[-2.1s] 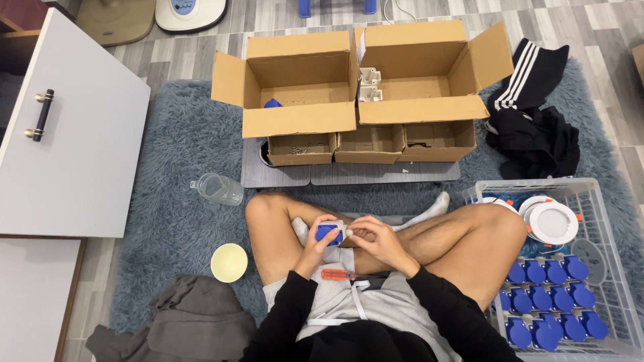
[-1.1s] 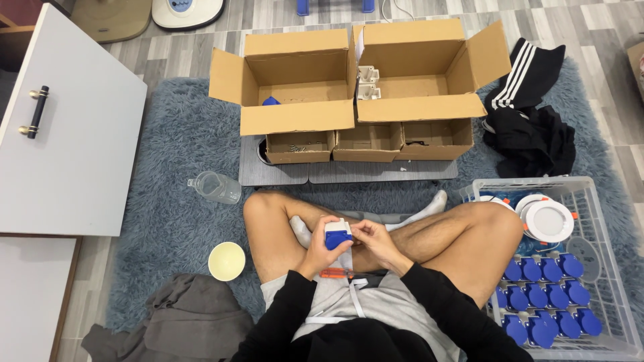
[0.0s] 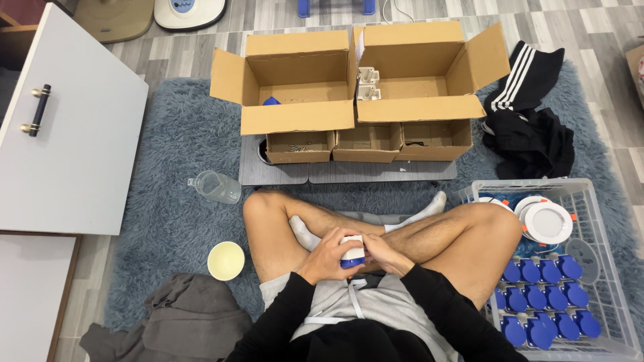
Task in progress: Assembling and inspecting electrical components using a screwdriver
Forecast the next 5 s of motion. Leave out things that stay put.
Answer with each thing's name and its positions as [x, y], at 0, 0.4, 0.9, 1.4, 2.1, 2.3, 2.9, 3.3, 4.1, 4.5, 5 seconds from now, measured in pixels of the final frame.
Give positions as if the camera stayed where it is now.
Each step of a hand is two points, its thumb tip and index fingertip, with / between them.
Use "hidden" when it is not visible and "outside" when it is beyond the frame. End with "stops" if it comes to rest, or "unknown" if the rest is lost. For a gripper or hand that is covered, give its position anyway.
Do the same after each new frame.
blue and white industrial socket: [351, 251] [346, 239] [336, 207] [341, 176] [343, 173] stops
orange-handled screwdriver: [343, 274] [343, 274] [343, 274] [342, 273] [378, 224] [386, 186] [330, 138] [334, 137] [339, 131] [361, 123] [369, 123]
left hand: [363, 266]/[363, 246] [361, 254]/[351, 228] [358, 225]/[338, 188] [352, 185]/[336, 164] [355, 180]/[336, 164] [358, 180]/[338, 164] [355, 190]/[330, 162] [330, 175]/[316, 155] [304, 145]/[305, 136] [306, 142]/[306, 135] [303, 140]/[309, 137]
right hand: [357, 231]/[355, 245] [365, 221]/[355, 237] [356, 226]/[350, 244] [337, 287]/[335, 272] [375, 231]/[372, 202] [396, 190]/[421, 155] [333, 141]/[341, 121] [333, 141]/[337, 117] [342, 135]/[347, 108] [375, 117]/[399, 92] [389, 115]/[414, 93]

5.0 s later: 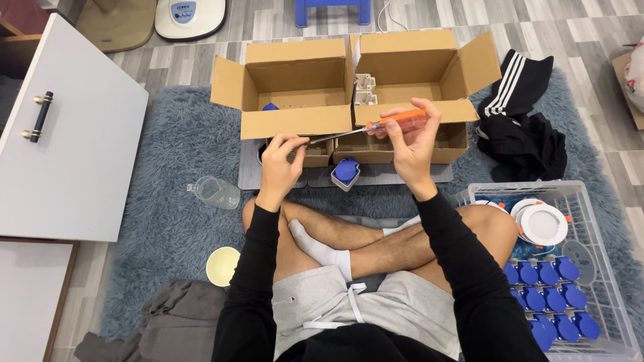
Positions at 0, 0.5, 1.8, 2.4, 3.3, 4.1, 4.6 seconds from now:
orange-handled screwdriver: [372, 127] [387, 138] [394, 148] [397, 136] [370, 133] [364, 135] [363, 141]
small metal screw: [307, 143] [308, 153] [314, 162] [358, 169] hidden hidden hidden
left hand: [304, 145]/[310, 142] [306, 153]/[306, 151] [309, 163]/[310, 159] [353, 191]/[348, 164] [353, 182]/[351, 165] [352, 183]/[349, 167] [354, 189]/[351, 174]
right hand: [389, 120]/[414, 98] [414, 130]/[438, 111] [418, 147]/[449, 120] [407, 134]/[428, 96] [376, 134]/[373, 97] [374, 139]/[353, 103] [346, 145]/[344, 112]

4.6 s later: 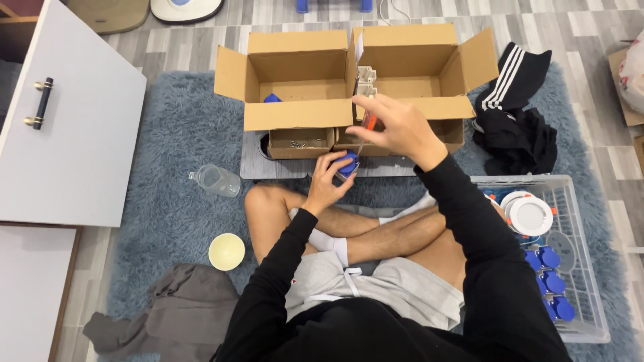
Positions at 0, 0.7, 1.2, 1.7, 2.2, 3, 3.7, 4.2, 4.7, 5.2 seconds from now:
right hand: [350, 129]/[349, 97] [350, 130]/[348, 95] [371, 134]/[354, 95] [348, 135]/[344, 101] [354, 134]/[347, 99] [352, 131]/[348, 100] [350, 133]/[350, 106] [366, 139]/[347, 108] [372, 139]/[353, 104] [348, 137]/[346, 106]

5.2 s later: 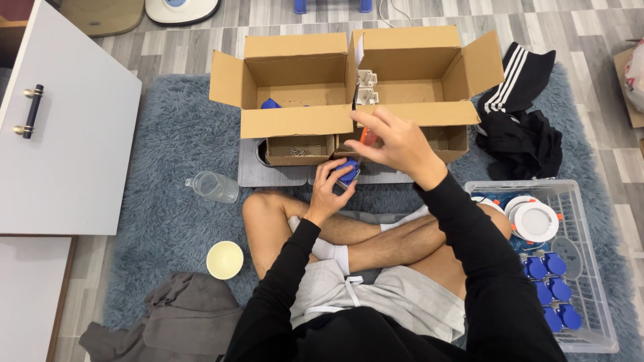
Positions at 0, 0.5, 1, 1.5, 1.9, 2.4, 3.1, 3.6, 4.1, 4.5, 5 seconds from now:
orange-handled screwdriver: [365, 141] [364, 139] [365, 138] [363, 139] [362, 141] [365, 141] [363, 139] [366, 141] [352, 136] [339, 145] [344, 145]
left hand: [356, 181]/[352, 167] [356, 180]/[352, 166] [356, 180]/[352, 165] [356, 180]/[352, 166] [356, 180]/[352, 166] [355, 180]/[352, 166] [355, 180]/[352, 165] [355, 180]/[353, 166] [355, 180]/[353, 166] [358, 183]/[354, 165] [320, 159]/[311, 141]
right hand: [350, 143]/[348, 113] [364, 149]/[348, 114] [361, 147]/[347, 111] [351, 146]/[347, 114] [363, 147]/[343, 118] [351, 143]/[349, 113] [354, 149]/[349, 114] [361, 143]/[359, 110] [359, 136]/[368, 115] [340, 146]/[346, 128] [343, 146]/[348, 124]

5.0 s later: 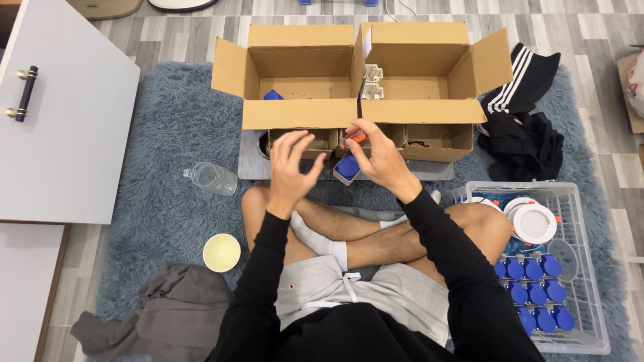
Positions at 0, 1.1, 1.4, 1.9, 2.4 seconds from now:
orange-handled screwdriver: [348, 142] [367, 135] [376, 136] [383, 135] [384, 137]
left hand: [323, 155]/[315, 136] [312, 148]/[304, 134] [308, 145]/[309, 138] [307, 140]/[308, 137] [311, 145]/[313, 140]
right hand: [348, 142]/[353, 120] [386, 132]/[400, 117] [403, 134]/[418, 120] [412, 133]/[427, 120] [415, 135]/[431, 122]

